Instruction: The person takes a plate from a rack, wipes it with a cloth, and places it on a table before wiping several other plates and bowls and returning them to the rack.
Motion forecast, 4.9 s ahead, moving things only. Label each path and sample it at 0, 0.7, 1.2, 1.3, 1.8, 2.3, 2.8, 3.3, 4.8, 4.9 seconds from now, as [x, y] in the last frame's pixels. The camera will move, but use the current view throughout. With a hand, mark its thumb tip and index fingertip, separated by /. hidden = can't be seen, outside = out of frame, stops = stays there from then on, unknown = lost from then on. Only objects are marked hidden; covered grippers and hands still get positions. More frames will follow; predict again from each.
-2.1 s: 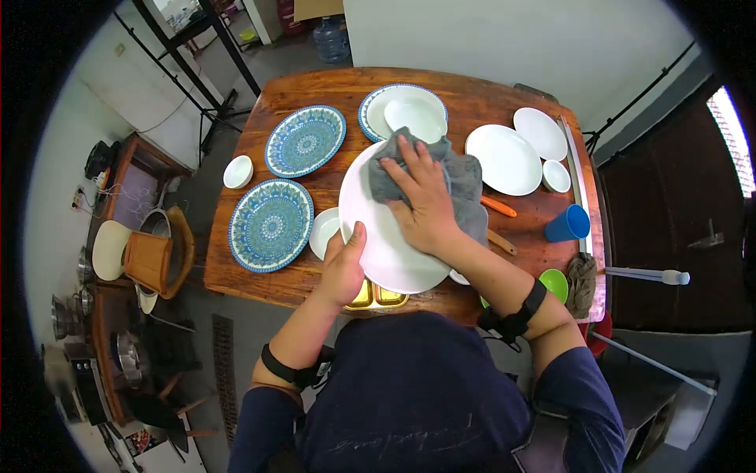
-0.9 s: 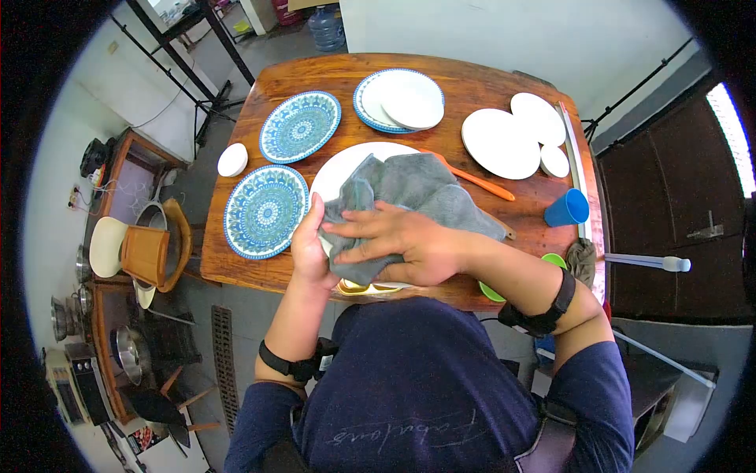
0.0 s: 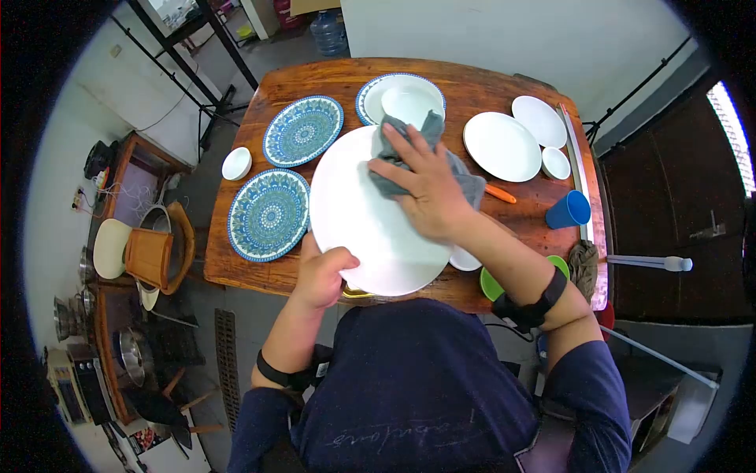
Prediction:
large white round plate: [380, 212] [365, 213] [388, 167] [395, 170] [385, 192] [385, 226] [359, 196] [356, 200] [374, 247] [376, 259]
gray cloth: [423, 163] [402, 213] [450, 227] [460, 235] [444, 163] [389, 190] [381, 208] [435, 186] [446, 173] [446, 173]
left hand: [350, 258]/[355, 214] [329, 240]/[340, 208] [316, 151]/[331, 162] [328, 163]/[328, 158] [346, 193]/[357, 182] [315, 183]/[357, 177] [304, 184]/[332, 172] [296, 205]/[319, 195] [333, 300]/[355, 281] [324, 308]/[349, 294]
right hand: [402, 197]/[375, 164] [388, 273]/[351, 232] [427, 211]/[423, 167] [449, 195]/[445, 153] [428, 153]/[435, 135] [358, 238]/[343, 210] [395, 286]/[361, 270] [418, 188]/[410, 145] [423, 265]/[410, 233] [418, 297]/[417, 256]

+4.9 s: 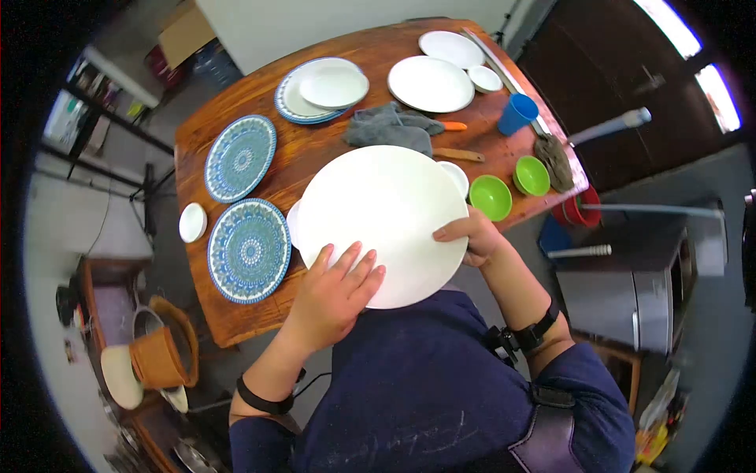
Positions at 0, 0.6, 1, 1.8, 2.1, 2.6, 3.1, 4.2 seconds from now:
large white round plate: [383, 226] [479, 337] [561, 438] outside outside outside outside outside
left hand: [360, 298]/[379, 269] [494, 397]/[526, 347] [552, 465]/[583, 452] [565, 376]/[565, 364] [575, 397]/[577, 387] [567, 454]/[570, 446] outside/[565, 469] outside
right hand: [441, 238]/[417, 205] [501, 390]/[504, 361] [552, 471]/[564, 457] outside outside outside outside unknown

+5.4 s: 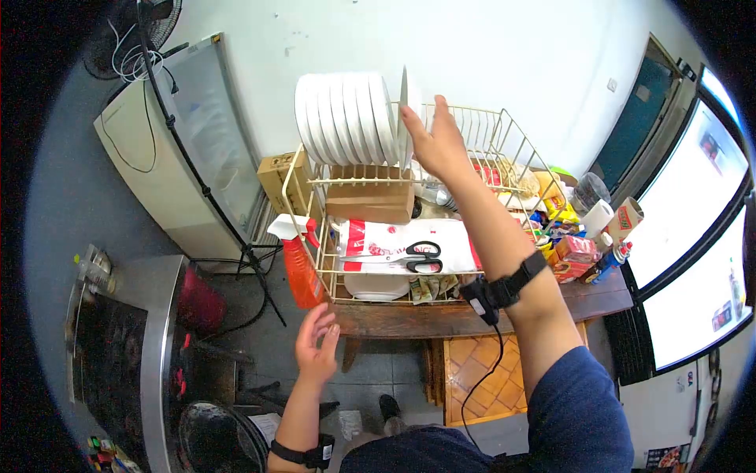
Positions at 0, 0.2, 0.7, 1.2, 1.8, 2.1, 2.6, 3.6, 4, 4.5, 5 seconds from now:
left hand: [336, 330]/[323, 308] [339, 376]/[325, 356] outside outside outside outside unknown
right hand: [408, 115]/[443, 99] [436, 198]/[462, 165] [404, 447]/[398, 430] outside outside unknown

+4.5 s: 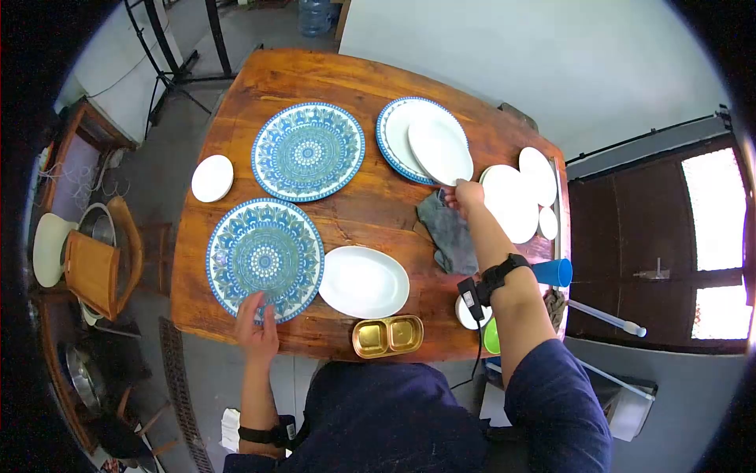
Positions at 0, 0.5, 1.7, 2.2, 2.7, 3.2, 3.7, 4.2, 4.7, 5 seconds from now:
white oval dish: [439, 149] [428, 188] [369, 211] stops
large white round plate: [416, 137] [416, 137] [427, 139] [432, 148] [442, 157] [432, 211] [414, 250] [386, 276] [403, 266] [403, 266]
left hand: [268, 307]/[263, 295] [275, 314]/[269, 302] [304, 302]/[298, 288] [306, 297]/[299, 283] [303, 318]/[294, 304] [290, 332]/[280, 318] [300, 327]/[288, 310] [416, 324]/[421, 284] [417, 353]/[421, 312] [422, 362]/[429, 320]
right hand: [457, 178]/[451, 185] [469, 209]/[464, 214] [450, 167]/[457, 190] [453, 170]/[454, 182] [468, 177]/[465, 179] [475, 231]/[468, 226] [461, 274]/[458, 271] [444, 306]/[441, 298] [465, 304]/[462, 298] [463, 303]/[461, 298]

